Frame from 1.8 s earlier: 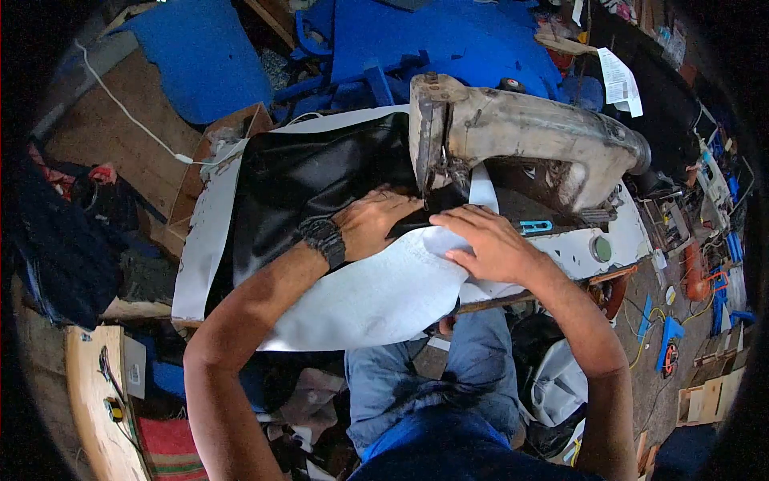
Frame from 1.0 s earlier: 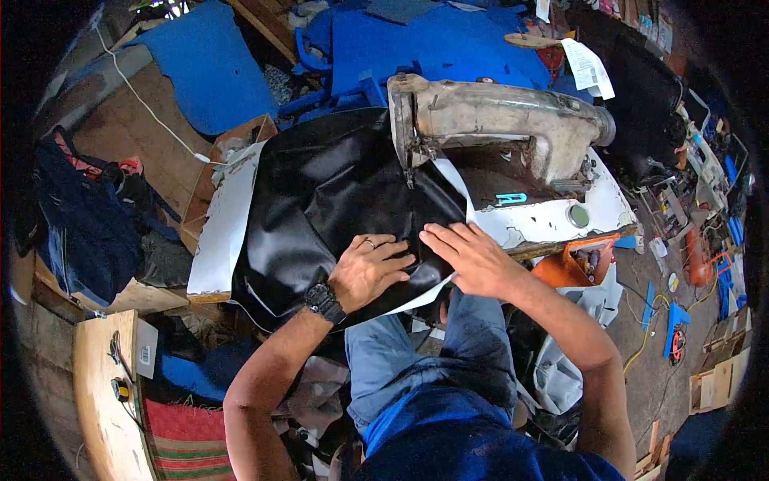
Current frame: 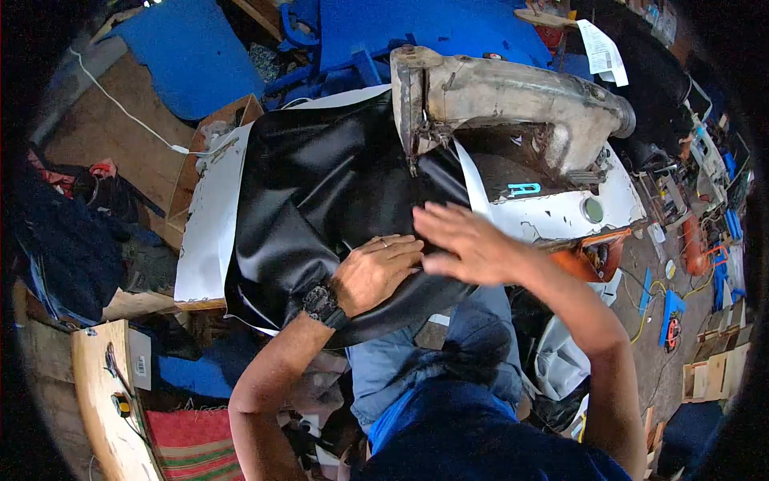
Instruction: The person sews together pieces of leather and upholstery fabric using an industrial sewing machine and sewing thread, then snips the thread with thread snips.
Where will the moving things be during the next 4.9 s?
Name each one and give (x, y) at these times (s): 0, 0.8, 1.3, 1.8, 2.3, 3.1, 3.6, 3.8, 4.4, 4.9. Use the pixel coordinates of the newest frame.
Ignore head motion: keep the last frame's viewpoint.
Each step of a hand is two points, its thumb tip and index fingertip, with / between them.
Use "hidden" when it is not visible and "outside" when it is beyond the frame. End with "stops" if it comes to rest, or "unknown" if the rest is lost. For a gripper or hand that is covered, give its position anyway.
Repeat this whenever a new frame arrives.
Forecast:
black leather piece with white backing: (342, 210) (353, 197) (351, 196) (350, 187) (349, 177) (347, 157) (329, 150) (319, 163) (348, 181) (349, 144)
left hand: (409, 273)/(418, 256) (404, 269)/(415, 254) (407, 264)/(415, 249) (406, 246)/(414, 233) (405, 229)/(413, 216) (400, 197)/(408, 184) (398, 196)/(398, 176) (387, 248)/(367, 205) (383, 274)/(390, 235) (362, 206)/(367, 178)
right hand: (425, 275)/(423, 221) (466, 262)/(447, 246) (464, 255)/(449, 244) (463, 248)/(445, 226) (461, 231)/(443, 210) (449, 204)/(435, 182) (454, 203)/(425, 167) (448, 216)/(420, 176) (463, 247)/(448, 231) (440, 197)/(434, 174)

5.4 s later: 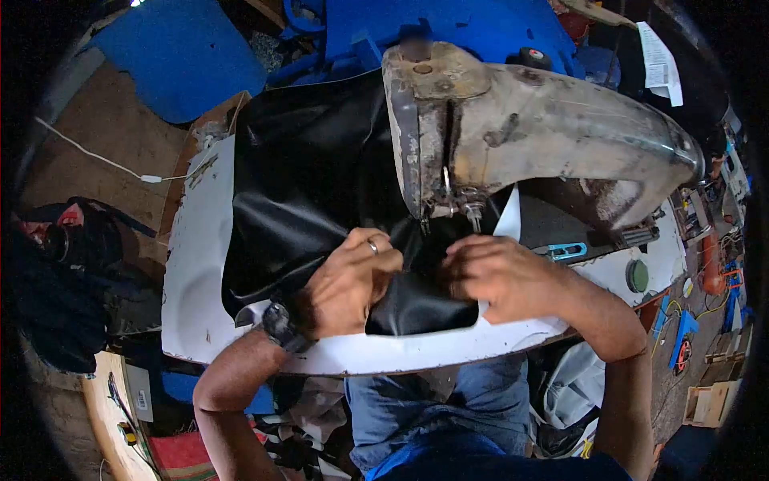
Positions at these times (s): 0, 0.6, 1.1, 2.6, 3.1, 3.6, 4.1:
left hand: (382, 316)/(381, 281) (394, 296)/(404, 285) (398, 322)/(406, 290) (394, 269)/(412, 260) (399, 284)/(416, 273) (397, 289)/(413, 275) (400, 278)/(414, 266)
right hand: (475, 303)/(454, 287) (471, 304)/(444, 285) (475, 305)/(460, 291) (472, 271)/(452, 260) (465, 289)/(449, 274) (464, 290)/(450, 275) (464, 280)/(451, 267)

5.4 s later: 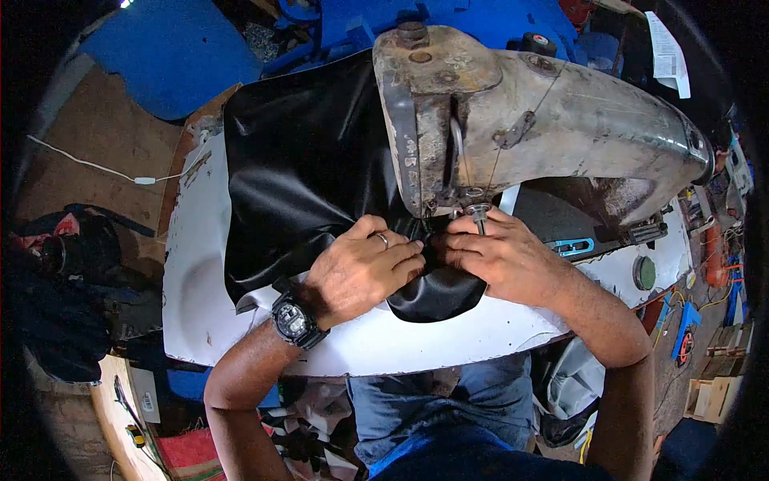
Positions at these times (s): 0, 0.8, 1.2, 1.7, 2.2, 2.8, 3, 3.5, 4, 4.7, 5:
black leather piece with white backing: (334, 183) (329, 194) (328, 203) (325, 202) (321, 231) (317, 334) (326, 321) (379, 378) (387, 325) (344, 324) (347, 340)
left hand: (401, 274)/(413, 258) (420, 285)/(423, 268) (424, 290)/(425, 272) (428, 280)/(427, 260) (288, 271)/(279, 236) (423, 389)/(418, 365) (424, 275)/(424, 246) (431, 355)/(438, 301) (433, 376)/(448, 350) (428, 375)/(437, 361) (425, 383)/(428, 363)
right hand: (468, 272)/(447, 259) (483, 260)/(465, 251) (484, 253)/(462, 248) (484, 239)/(461, 230) (467, 322)/(448, 288) (477, 389)/(477, 372) (465, 383)/(460, 380) (539, 419)/(534, 386) (635, 330)/(655, 304) (424, 320)/(428, 256) (447, 406)/(440, 351)

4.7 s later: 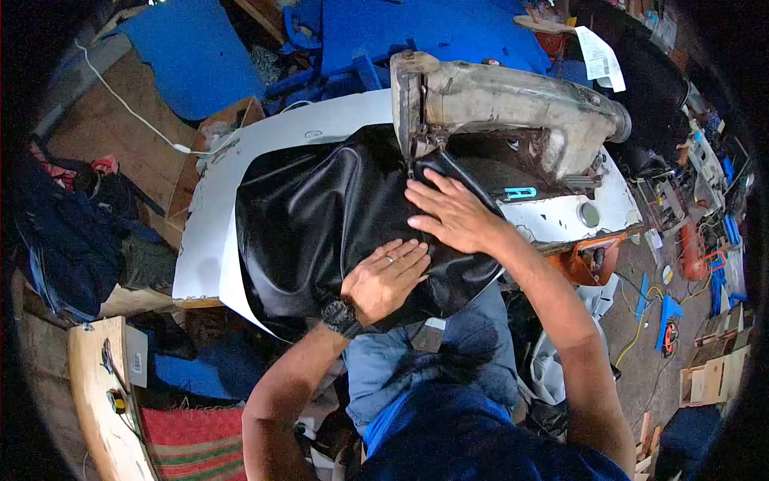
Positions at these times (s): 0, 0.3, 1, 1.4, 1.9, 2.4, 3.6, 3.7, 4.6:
black leather piece with white backing: (354, 234) (358, 239) (359, 222) (358, 218) (357, 217) (360, 225) (346, 227) (347, 228) (358, 238)
left hand: (418, 278)/(425, 260) (417, 283)/(418, 259) (412, 279)/(426, 252) (405, 273)/(422, 252) (406, 251)/(414, 233) (401, 228)/(407, 214) (412, 285)/(415, 243) (407, 280)/(413, 253) (406, 241)/(399, 235)
right hand: (413, 226)/(414, 194) (436, 293)/(426, 251) (455, 272)/(441, 251) (455, 268)/(441, 247) (450, 246)/(449, 233) (443, 224)/(445, 216) (487, 271)/(458, 236) (485, 260)/(454, 235) (520, 195)/(509, 180)

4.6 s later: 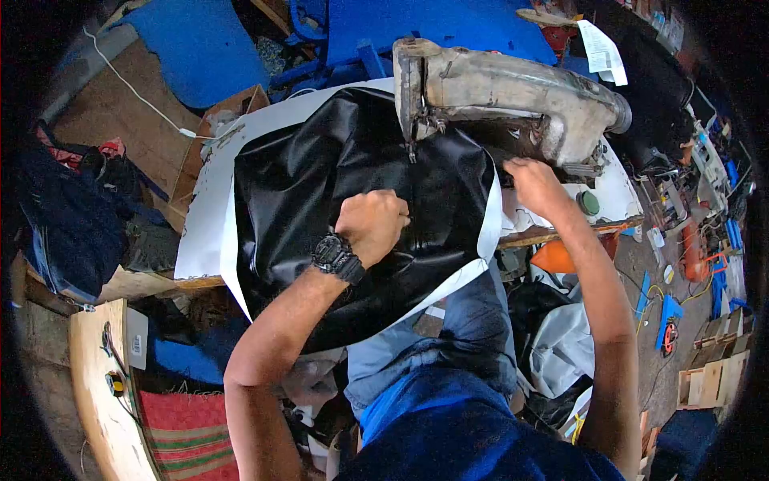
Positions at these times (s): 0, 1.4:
left hand: (406, 220)/(399, 214) (411, 253)/(404, 231)
right hand: (520, 180)/(509, 166) (462, 193)/(470, 187)

